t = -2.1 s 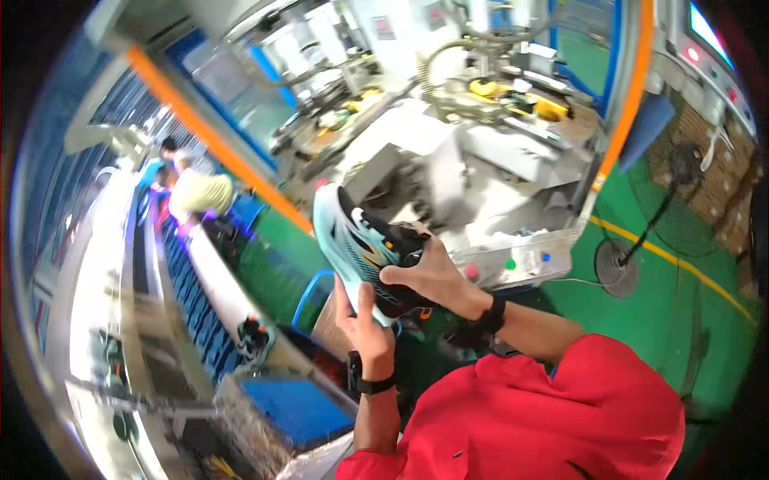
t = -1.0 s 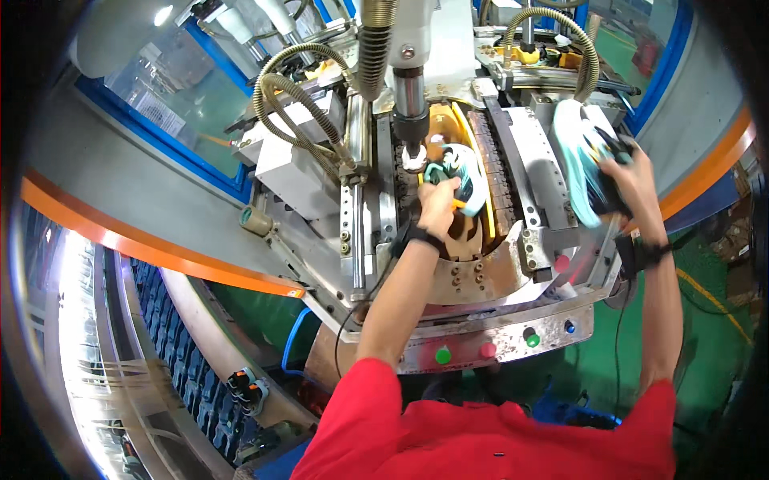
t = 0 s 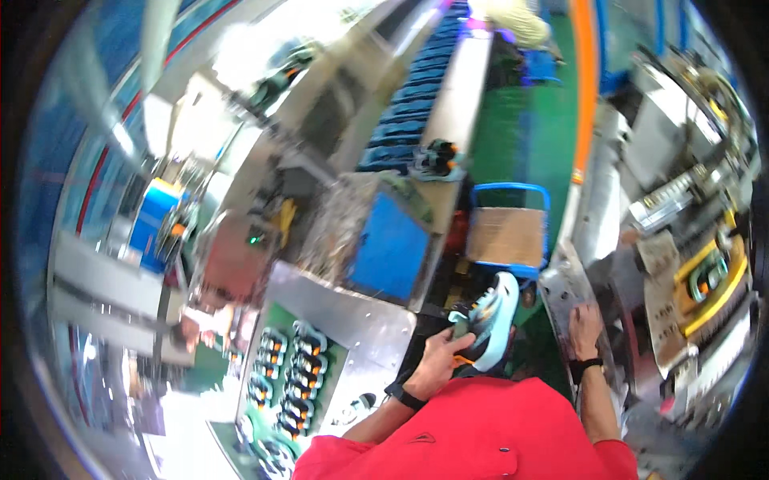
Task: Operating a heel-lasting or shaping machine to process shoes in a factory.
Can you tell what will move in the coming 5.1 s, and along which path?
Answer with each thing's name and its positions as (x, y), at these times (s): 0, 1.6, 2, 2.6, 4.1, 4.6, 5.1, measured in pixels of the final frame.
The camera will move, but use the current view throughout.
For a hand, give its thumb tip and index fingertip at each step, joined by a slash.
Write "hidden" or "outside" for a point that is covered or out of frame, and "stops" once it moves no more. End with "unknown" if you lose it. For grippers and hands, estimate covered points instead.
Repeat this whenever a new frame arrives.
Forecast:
turquoise and black sneaker: (487, 322) (272, 330) stops
turquoise and black sneaker: hidden (188, 216) (159, 224) (277, 211) (725, 295) (712, 265) (706, 276)
turquoise and black sneaker: hidden hidden hidden hidden (668, 290) (483, 279) (419, 343)
left hand: (471, 335)/(476, 328) (293, 331)/(280, 334) (312, 315)/(321, 307) (293, 250)/(304, 199) (651, 294)/(654, 283) (460, 311)/(458, 292) (413, 354)/(416, 351)
right hand: (577, 310)/(579, 308) (182, 211)/(179, 199) (166, 219)/(158, 199) (301, 267)/(310, 193) (737, 293)/(744, 303) (699, 260)/(714, 253) (577, 305)/(577, 300)

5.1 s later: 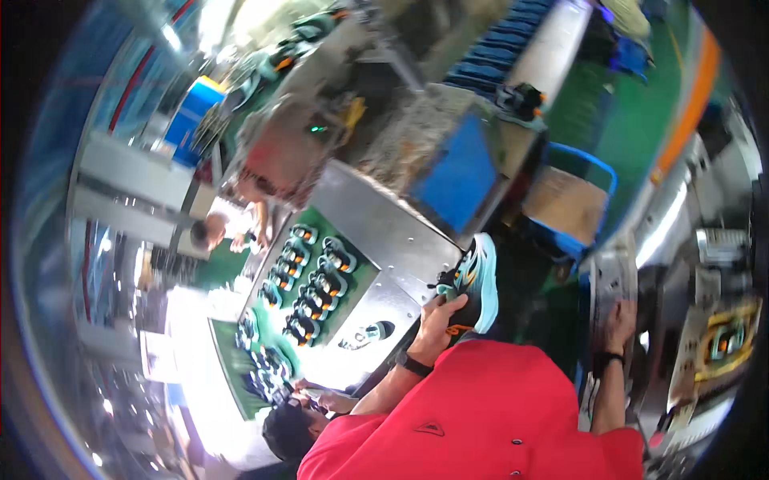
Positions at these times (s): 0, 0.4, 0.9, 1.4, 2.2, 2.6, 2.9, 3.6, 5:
turquoise and black sneaker: (471, 286) (373, 261) (344, 244) (337, 241) hidden hidden hidden hidden (337, 255)
turquoise and black sneaker: hidden (321, 23) (321, 23) (314, 24) (478, 114) (673, 425) hidden hidden (723, 363)
left hand: (462, 296)/(464, 293) (381, 269)/(379, 268) (370, 254)/(361, 261) (365, 257)/(351, 263) (468, 146)/(505, 126) (667, 404)/(688, 373) (710, 392)/(711, 373) (704, 349)/(703, 348) (431, 298)/(434, 295)
right hand: (617, 306)/(619, 302) (583, 127)/(582, 118) (342, 17)/outside (322, 24)/(308, 5) (518, 197)/(573, 153) (652, 419)/(679, 408) unknown

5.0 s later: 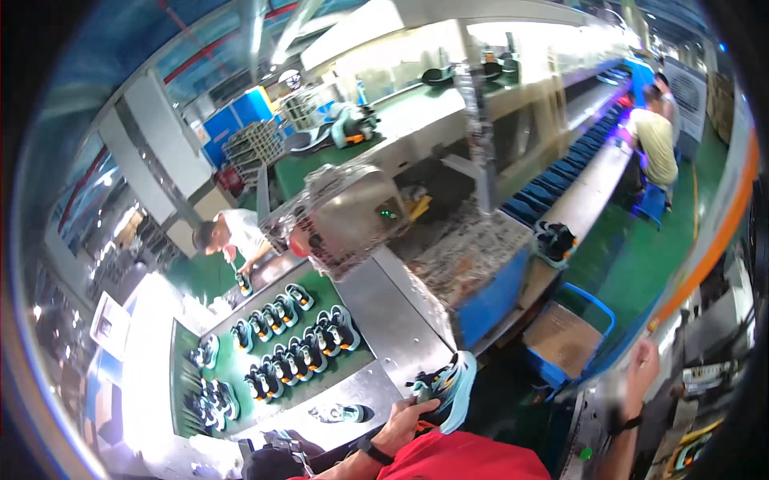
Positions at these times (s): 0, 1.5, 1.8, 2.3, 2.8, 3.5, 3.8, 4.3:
turquoise and black sneaker: (445, 390) (344, 337) stops
turquoise and black sneaker: (352, 124) (338, 111) (380, 144) (646, 393) hidden hidden hidden hidden
turquoise and black sneaker: hidden hidden hidden hidden hidden hidden (691, 388) (632, 396)
left hand: (438, 402)/(438, 399) (372, 322)/(375, 315) (428, 256)/(415, 212) (619, 412)/(639, 386) unknown
right hand: (636, 350)/(639, 348) (330, 109)/(329, 75) (379, 190)/(352, 111) (628, 427)/(662, 410) unknown

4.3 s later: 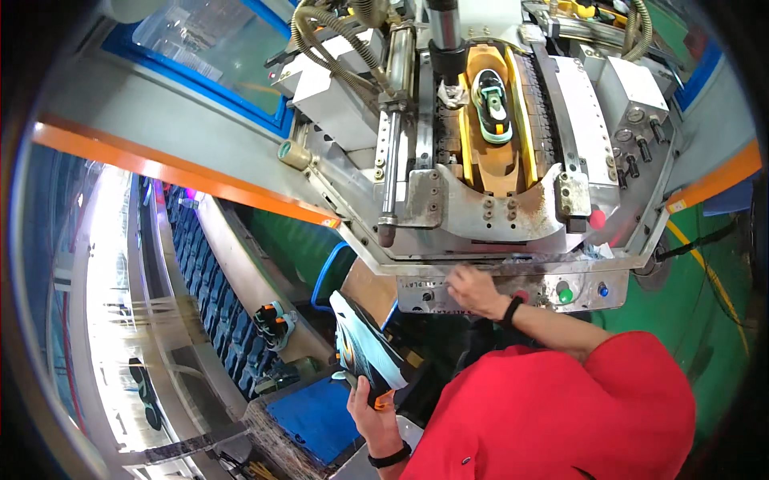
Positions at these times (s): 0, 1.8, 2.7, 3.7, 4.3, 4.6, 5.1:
turquoise and black sneaker: hidden hidden hidden (423, 453) (500, 103) (485, 108) (386, 284)
turquoise and black sneaker: (365, 350) (389, 478) outside stops
turquoise and black sneaker: outside outside outside (260, 463) (647, 222) (649, 153) (492, 108)
left hand: (359, 380)/(362, 376) (400, 465)/(402, 463) (364, 478)/(366, 479) (287, 444)/(273, 420) (498, 126)/(479, 128) (482, 115)/(466, 105) (391, 335)/(376, 303)
right hand: (454, 287)/(452, 279) (186, 290)/(169, 286) outside (298, 464)/(256, 425) (650, 247)/(663, 216) (661, 164)/(675, 147) (485, 90)/(500, 79)

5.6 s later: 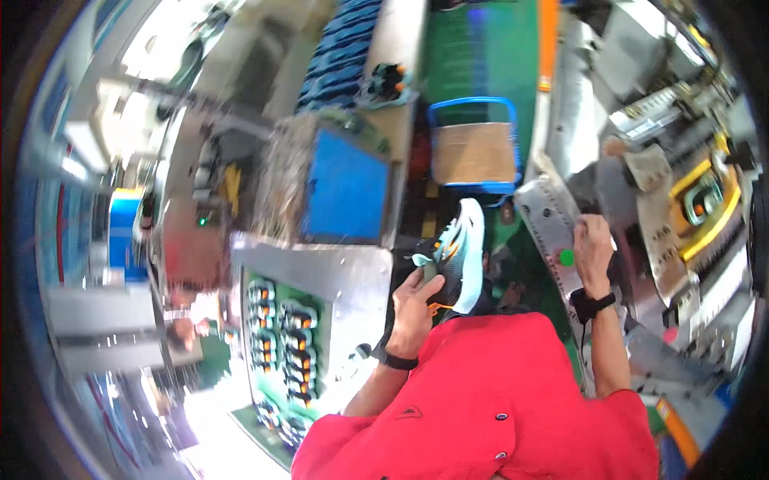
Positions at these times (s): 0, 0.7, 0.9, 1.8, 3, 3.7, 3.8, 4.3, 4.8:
turquoise and black sneaker: (454, 260) (310, 318) (312, 312) stops
turquoise and black sneaker: hidden hidden hidden hidden (718, 270) (659, 218) (593, 175) (424, 242) (334, 309)
turquoise and black sneaker: hidden (129, 248) (129, 248) (144, 181) (654, 436) (713, 226) (704, 213) (704, 208) hidden
left hand: (441, 280)/(439, 264) (322, 316)/(319, 317) (234, 308)/(239, 312) (121, 209)/(125, 195) (715, 293)/(715, 260) (634, 216)/(638, 187) (558, 191)/(555, 153) (406, 268)/(404, 252) (330, 321)/(332, 315)
right hand: (583, 226)/(584, 222) (388, 155)/(383, 145) (286, 171)/(284, 162) (227, 194)/(183, 170) (646, 453)/(648, 455) (722, 217)/(728, 222) (710, 205)/(719, 207) (579, 231)/(581, 228) (502, 150)/(500, 142)

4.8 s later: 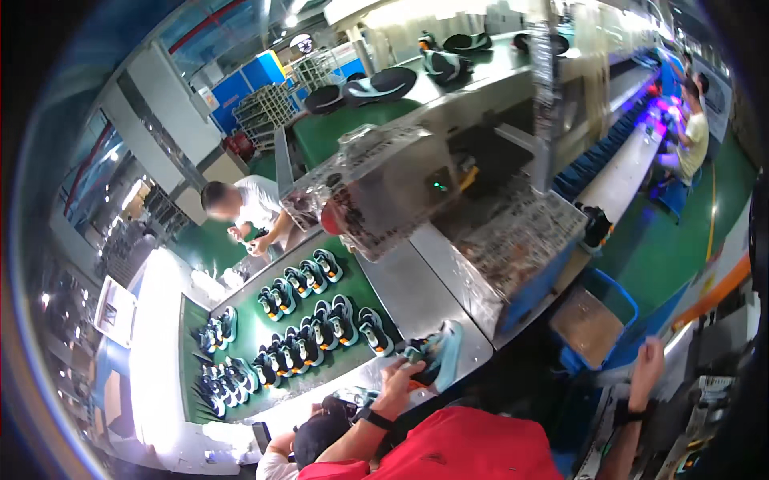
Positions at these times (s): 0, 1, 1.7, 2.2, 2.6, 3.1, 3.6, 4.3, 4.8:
turquoise and black sneaker: (433, 356) hidden hidden hidden hidden hidden hidden hidden (341, 256)
turquoise and black sneaker: hidden hidden hidden hidden hidden hidden hidden (565, 392) (401, 327)
turquoise and black sneaker: (381, 86) (381, 86) (373, 83) (566, 111) hidden hidden hidden hidden hidden
left hand: (422, 363)/(421, 357) (280, 143)/(275, 135) (365, 88)/(356, 77) (570, 61)/(553, 50) unknown
right hand: (643, 350)/(646, 345) (568, 234)/(578, 218) (537, 223)/(554, 208) (615, 238)/(676, 177) unknown

